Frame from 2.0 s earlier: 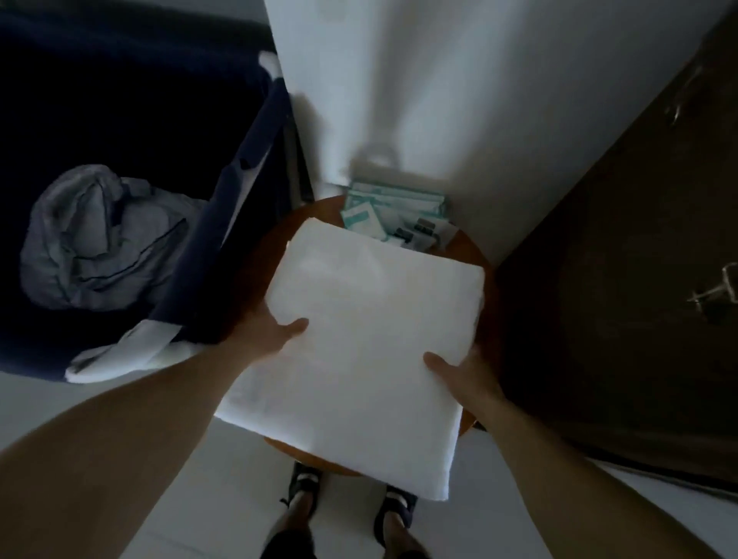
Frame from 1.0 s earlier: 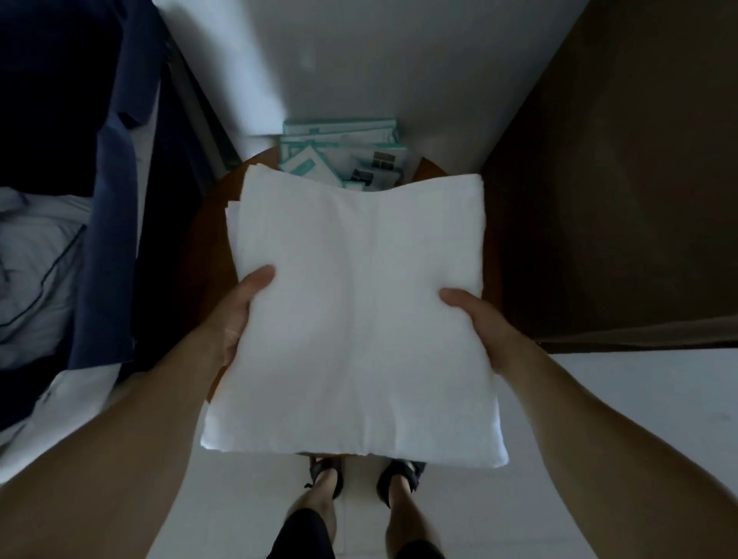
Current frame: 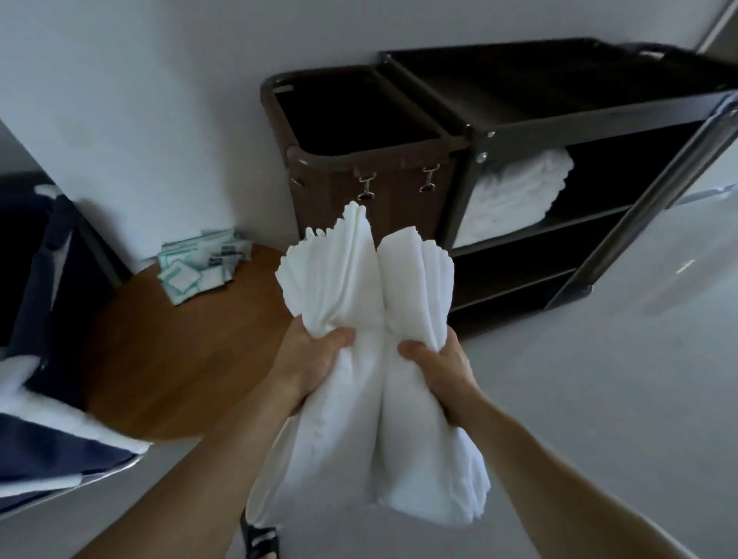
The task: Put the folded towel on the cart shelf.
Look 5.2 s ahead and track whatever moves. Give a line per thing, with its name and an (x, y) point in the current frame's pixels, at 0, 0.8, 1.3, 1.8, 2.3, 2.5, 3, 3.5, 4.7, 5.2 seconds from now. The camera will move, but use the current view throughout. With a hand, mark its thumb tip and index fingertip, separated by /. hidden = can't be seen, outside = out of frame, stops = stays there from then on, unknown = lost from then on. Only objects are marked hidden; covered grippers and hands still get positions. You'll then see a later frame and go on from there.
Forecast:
folded white towel stack: (375, 369) (677, 265) (698, 198) (652, 198) (634, 190) (635, 194) (644, 192) (643, 187) (670, 171) (612, 166)
left hand: (355, 333)/(345, 317) (659, 234)/(653, 212) (689, 188)/(631, 179) (621, 183)/(602, 177) (602, 173)/(580, 148) (625, 188)/(617, 163) (632, 187)/(614, 168) (629, 202)/(602, 183) (654, 180)/(631, 168) (587, 162)/(557, 169)
right hand: (405, 347)/(424, 324) (710, 250)/(728, 237) (719, 191)/(718, 175) (652, 180)/(658, 166) (630, 159)/(633, 149) (633, 157)/(635, 149) (694, 201)/(673, 209) (679, 206)/(654, 212) (666, 183)/(671, 177) (622, 151)/(635, 148)

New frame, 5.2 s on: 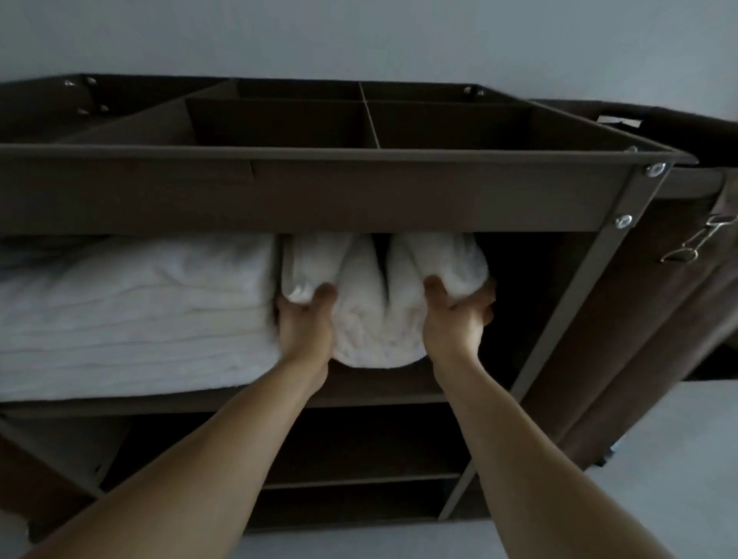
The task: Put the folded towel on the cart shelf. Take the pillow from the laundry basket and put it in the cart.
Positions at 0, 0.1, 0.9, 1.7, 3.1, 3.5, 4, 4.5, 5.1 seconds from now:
folded white towel stack: (383, 300) (386, 299) (393, 304) (402, 292) (384, 308) (384, 308) (384, 308) (384, 308) hidden
left hand: (332, 280)/(311, 284) (322, 292)/(320, 293) (312, 308)/(316, 317) (339, 342)/(340, 273) (205, 338)/(189, 263) (83, 365)/(40, 272) outside unknown
right hand: (434, 273)/(494, 272) (458, 270)/(496, 292) (412, 374)/(424, 284) (476, 313)/(459, 264) (188, 287)/(201, 255) (146, 314)/(199, 250) outside unknown

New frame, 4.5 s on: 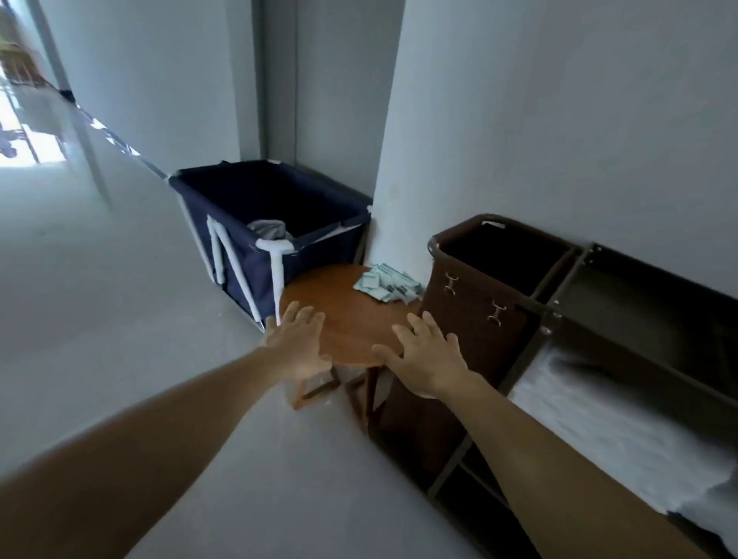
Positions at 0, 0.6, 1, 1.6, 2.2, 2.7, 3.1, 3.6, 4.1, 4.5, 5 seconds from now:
white pillow with dark piping: (269, 229) (269, 229) (269, 229) (269, 229) (269, 229) (269, 229) (269, 235) (267, 242) (265, 194) (258, 141) (274, 137)
left hand: (331, 354)/(321, 308) (217, 238)/(214, 209) (205, 185)/(199, 161) (215, 171)/(218, 155) (261, 219)/(264, 206) (271, 251)/(274, 235) (270, 253)/(276, 238) (273, 247)/(276, 241) (272, 198)/(274, 194) (280, 138)/(282, 136) (307, 111)/(315, 111)
right hand: (376, 344)/(395, 322) (238, 229)/(257, 228) (224, 185)/(239, 186) (230, 181)/(246, 189) (265, 222)/(276, 236) (281, 255)/(284, 267) (291, 259)/(293, 263) (287, 264)/(289, 270) (284, 212)/(286, 213) (282, 141)/(294, 151) (298, 111)/(314, 120)

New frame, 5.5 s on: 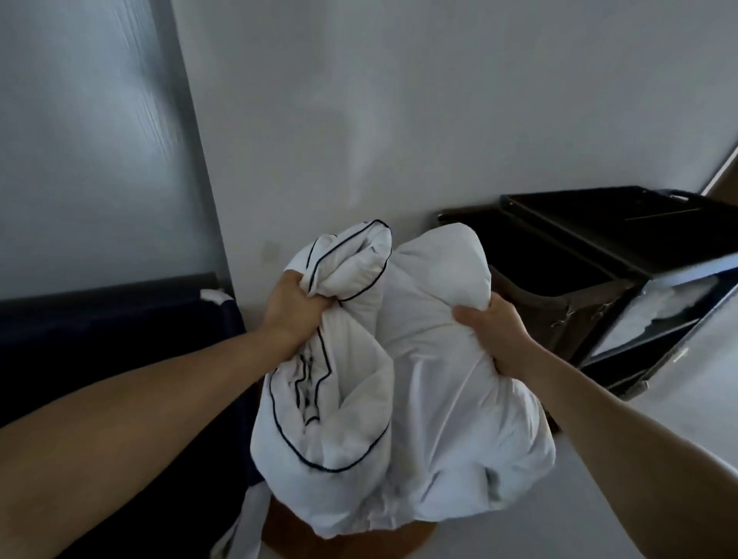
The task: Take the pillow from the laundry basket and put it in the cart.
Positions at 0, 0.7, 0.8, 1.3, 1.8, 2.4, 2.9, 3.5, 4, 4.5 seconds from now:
white pillow with dark piping: (398, 386) (385, 389) (388, 391) (391, 381) (437, 362) (405, 361) (413, 379) (406, 397) (409, 394) (380, 394)
left hand: (335, 291)/(314, 283) (318, 327)/(288, 334) (331, 338)/(300, 345) (354, 307)/(337, 305) (433, 312)/(421, 321) (466, 386)/(465, 362) (411, 364)/(395, 317) (365, 369)/(321, 370) (360, 358)/(325, 370) (341, 337)/(293, 340)
right hand: (449, 314)/(456, 301) (407, 364)/(411, 340) (388, 378)/(382, 351) (379, 440)/(357, 408) (430, 295)/(420, 294) (388, 328)/(397, 310) (412, 350)/(447, 323) (428, 367)/(453, 372) (427, 363)/(444, 369) (417, 365)/(428, 370)

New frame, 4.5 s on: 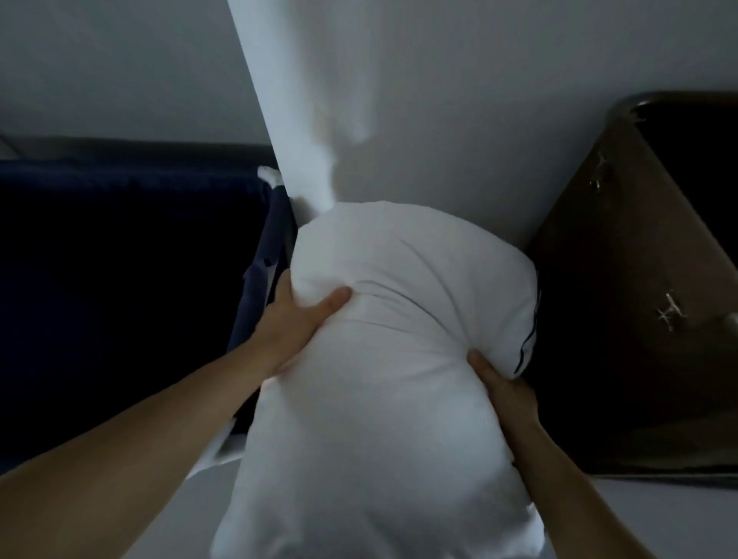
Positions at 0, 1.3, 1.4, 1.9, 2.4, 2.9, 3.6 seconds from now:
white pillow with dark piping: (392, 380) (401, 367) (399, 375) (392, 392) (395, 451) outside outside
left hand: (349, 287)/(304, 265) (390, 336)/(373, 298) (364, 328)/(327, 290) (328, 322)/(313, 329) (302, 368)/(307, 371) outside outside
right hand: (474, 356)/(496, 362) (440, 358)/(501, 338) (450, 363)/(518, 357) (456, 362)/(497, 368) (484, 434)/(519, 420) outside outside

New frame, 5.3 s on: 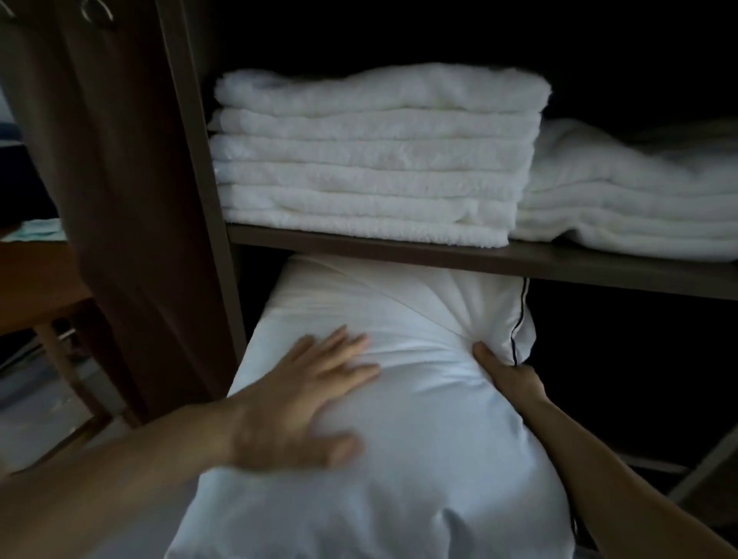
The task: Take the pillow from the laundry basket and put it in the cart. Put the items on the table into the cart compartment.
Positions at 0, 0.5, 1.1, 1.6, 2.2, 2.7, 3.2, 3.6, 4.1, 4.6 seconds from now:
white pillow with dark piping: (392, 415) (396, 405) (375, 375) (372, 365) (373, 330) (388, 310) (388, 310) hidden hidden hidden
left hand: (368, 455)/(382, 359) (327, 393)/(354, 297) (325, 379)/(330, 301) (284, 423)/(338, 351) (301, 330)/(347, 306) (245, 363)/(296, 301) outside outside outside outside

